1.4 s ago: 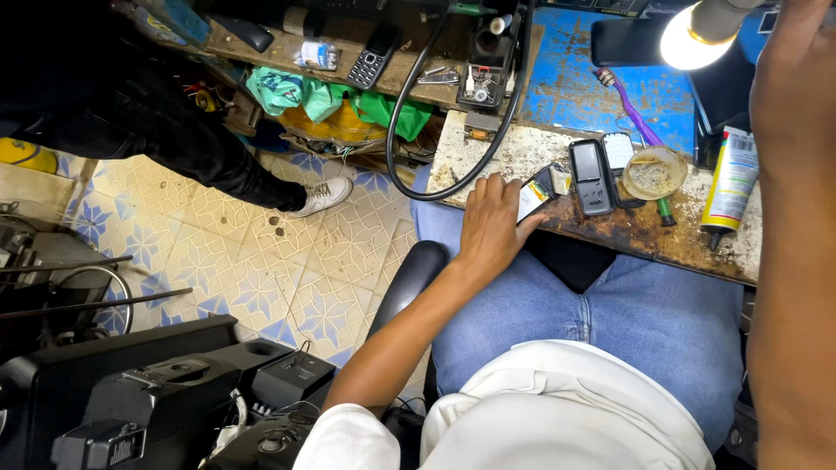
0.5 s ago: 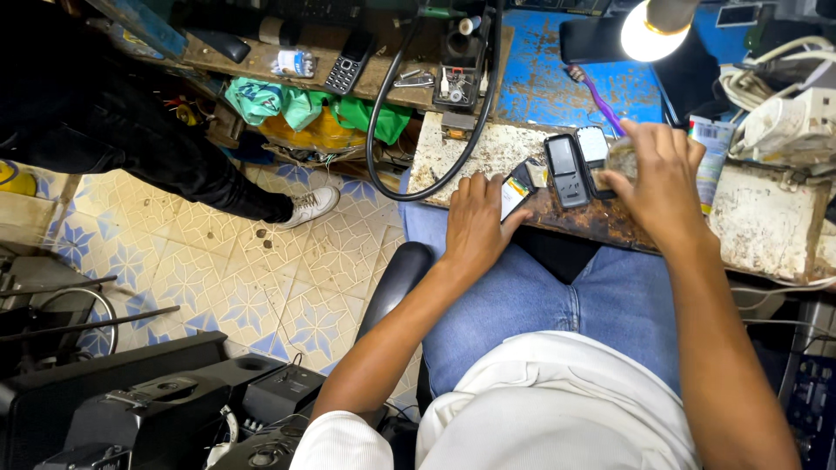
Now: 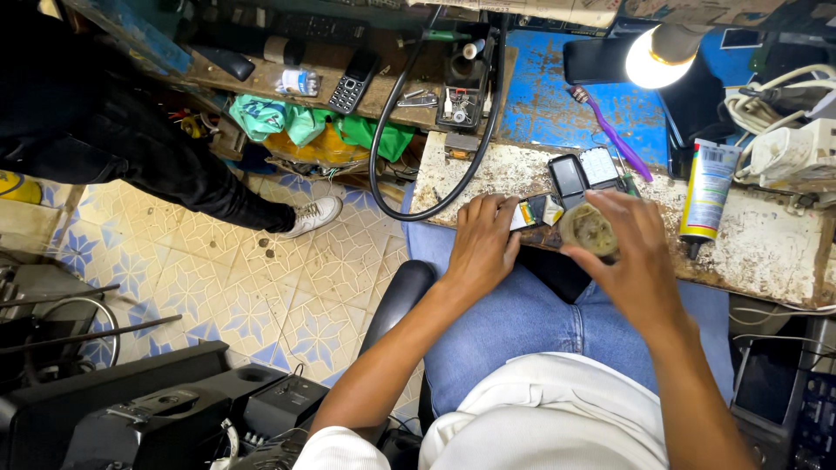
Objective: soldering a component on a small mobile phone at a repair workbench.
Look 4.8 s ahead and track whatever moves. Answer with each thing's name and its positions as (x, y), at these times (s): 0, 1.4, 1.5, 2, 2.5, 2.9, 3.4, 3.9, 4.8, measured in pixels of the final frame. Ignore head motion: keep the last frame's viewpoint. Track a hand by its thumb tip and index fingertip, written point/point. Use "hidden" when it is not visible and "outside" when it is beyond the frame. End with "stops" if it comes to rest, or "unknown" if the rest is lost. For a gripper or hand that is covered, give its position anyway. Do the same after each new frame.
round tub of flux paste: (590, 230) (568, 259) (569, 259) (570, 260) (570, 259) (571, 260) (572, 262) (573, 265) (503, 188)
thin wooden stick: hidden hidden hidden hidden (589, 243) (599, 242) (599, 241) (607, 237) hidden
left hand: (523, 236)/(519, 199) (582, 293)/(572, 225) (582, 294)/(572, 226) (582, 297)/(574, 228) (583, 296)/(574, 227) (581, 295)/(573, 227) (581, 296)/(574, 228) (581, 300)/(575, 230) (529, 211)/(486, 169)
right hand: (565, 250)/(586, 197) (592, 247)/(597, 242) (592, 245)/(598, 239) (586, 245)/(592, 240) (595, 248)/(602, 243) (611, 246)/(625, 247) (617, 246)/(633, 241) (626, 241)/(639, 235) (611, 242)/(620, 235)

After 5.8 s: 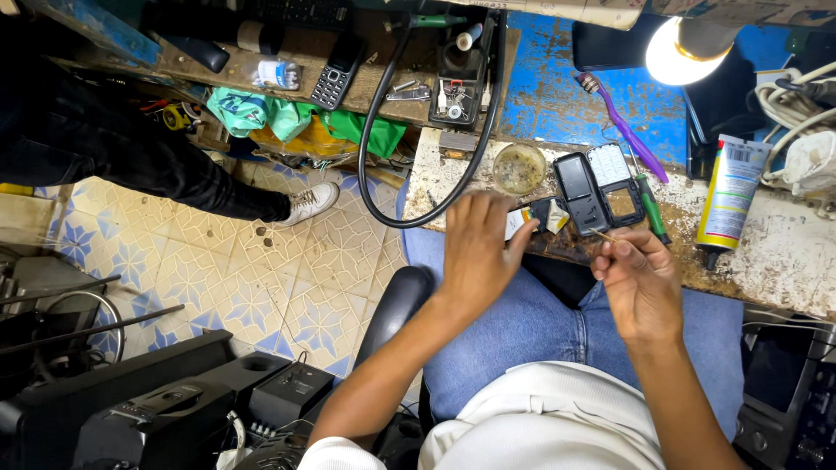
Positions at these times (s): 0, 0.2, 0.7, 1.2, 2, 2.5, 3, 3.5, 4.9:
opened phone board with white-backed screen: (533, 218) (532, 218) (537, 240) (547, 255) stops
thin wooden stick: (602, 236) (602, 239) (582, 255) (571, 265) stops
left hand: (537, 223)/(513, 201) (532, 245)/(509, 205) (546, 261)/(529, 244) (551, 274)/(559, 261) (541, 271)/(558, 266) (540, 273)/(556, 267) (540, 273)/(551, 272) stops
right hand: (619, 247)/(623, 244) (625, 246)/(622, 248) (607, 258)/(598, 260) (591, 267)/(590, 264) (583, 273)/(588, 270) (581, 270)/(586, 266) (584, 273)/(588, 272) (586, 271)/(589, 273) (586, 268)/(585, 282)

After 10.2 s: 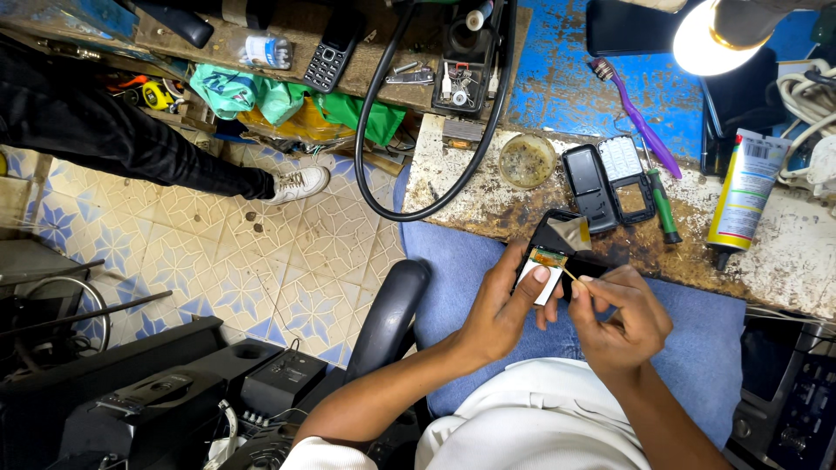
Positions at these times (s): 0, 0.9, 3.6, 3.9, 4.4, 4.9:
opened phone board with white-backed screen: (549, 256) (550, 257) (545, 248) (550, 247) (550, 237) (553, 225)
thin wooden stick: (568, 274) (582, 264) hidden hidden hidden hidden
soldering iron: hidden hidden (793, 355) (751, 323) (768, 305) outside
left hand: (541, 271)/(559, 261) (547, 270)/(557, 267) (550, 274)/(549, 229) (545, 274)/(550, 222) (530, 263)/(555, 208) (521, 244)/(562, 211)
right hand: (580, 278)/(587, 280) (599, 273)/(607, 275) outside/(816, 381) (797, 349)/(798, 334) (817, 317)/(794, 308) outside

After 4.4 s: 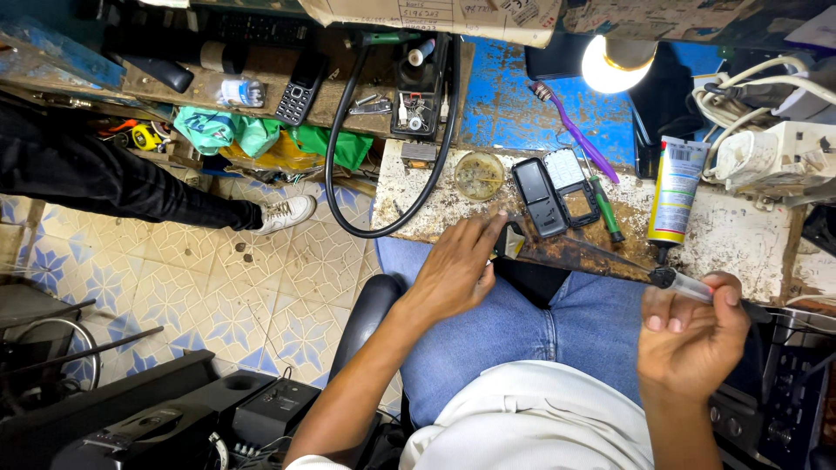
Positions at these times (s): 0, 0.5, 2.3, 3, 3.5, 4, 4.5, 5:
opened phone board with white-backed screen: (507, 243) (511, 234) (484, 225) stops
soldering iron: (690, 287) outside (483, 290) (495, 284) (546, 292) (682, 219) (717, 179) (724, 180)
left hand: (488, 267)/(504, 215) (478, 250)/(510, 217) (505, 319)/(520, 310) (513, 318)/(529, 305) (556, 326)/(576, 309) (679, 251)/(697, 241) (717, 209)/(740, 204) (715, 200)/(715, 202)
right hand: (730, 294)/(710, 288) outside unknown

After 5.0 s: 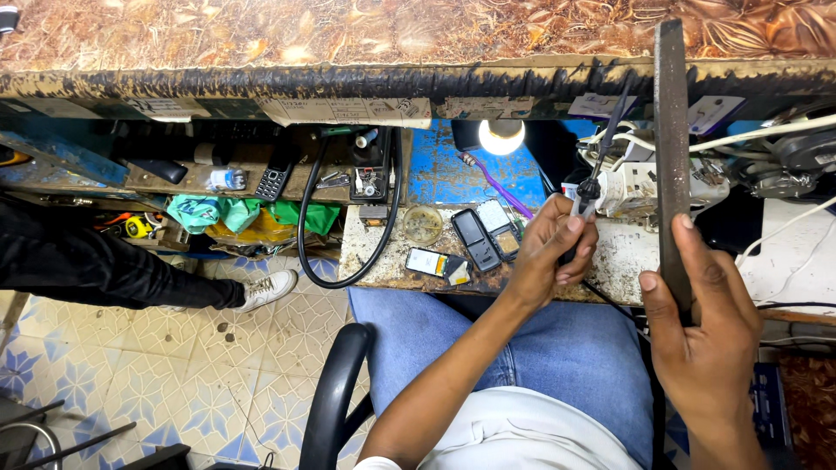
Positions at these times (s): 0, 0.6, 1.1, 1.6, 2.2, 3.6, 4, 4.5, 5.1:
long flat metal file: (673, 170) (649, 177) (651, 89) (646, 139) (658, 68) (666, 153) (637, 166) (673, 108) (670, 75)
left hand: (579, 220)/(585, 223) (575, 206)/(590, 211) (579, 208)/(594, 214) (581, 208)/(593, 214) (583, 209)/(596, 216) (599, 228)/(592, 225) (604, 218)/(588, 214) (599, 213)/(581, 209) (597, 210)/(581, 206)
right hand: (652, 276)/(684, 223) (630, 278)/(653, 233) (629, 184)/(655, 123) (623, 249)/(655, 195) (631, 155)/(665, 90) (635, 263)/(673, 217) (614, 264)/(644, 219) (624, 221)/(666, 173) (634, 172)/(669, 111)

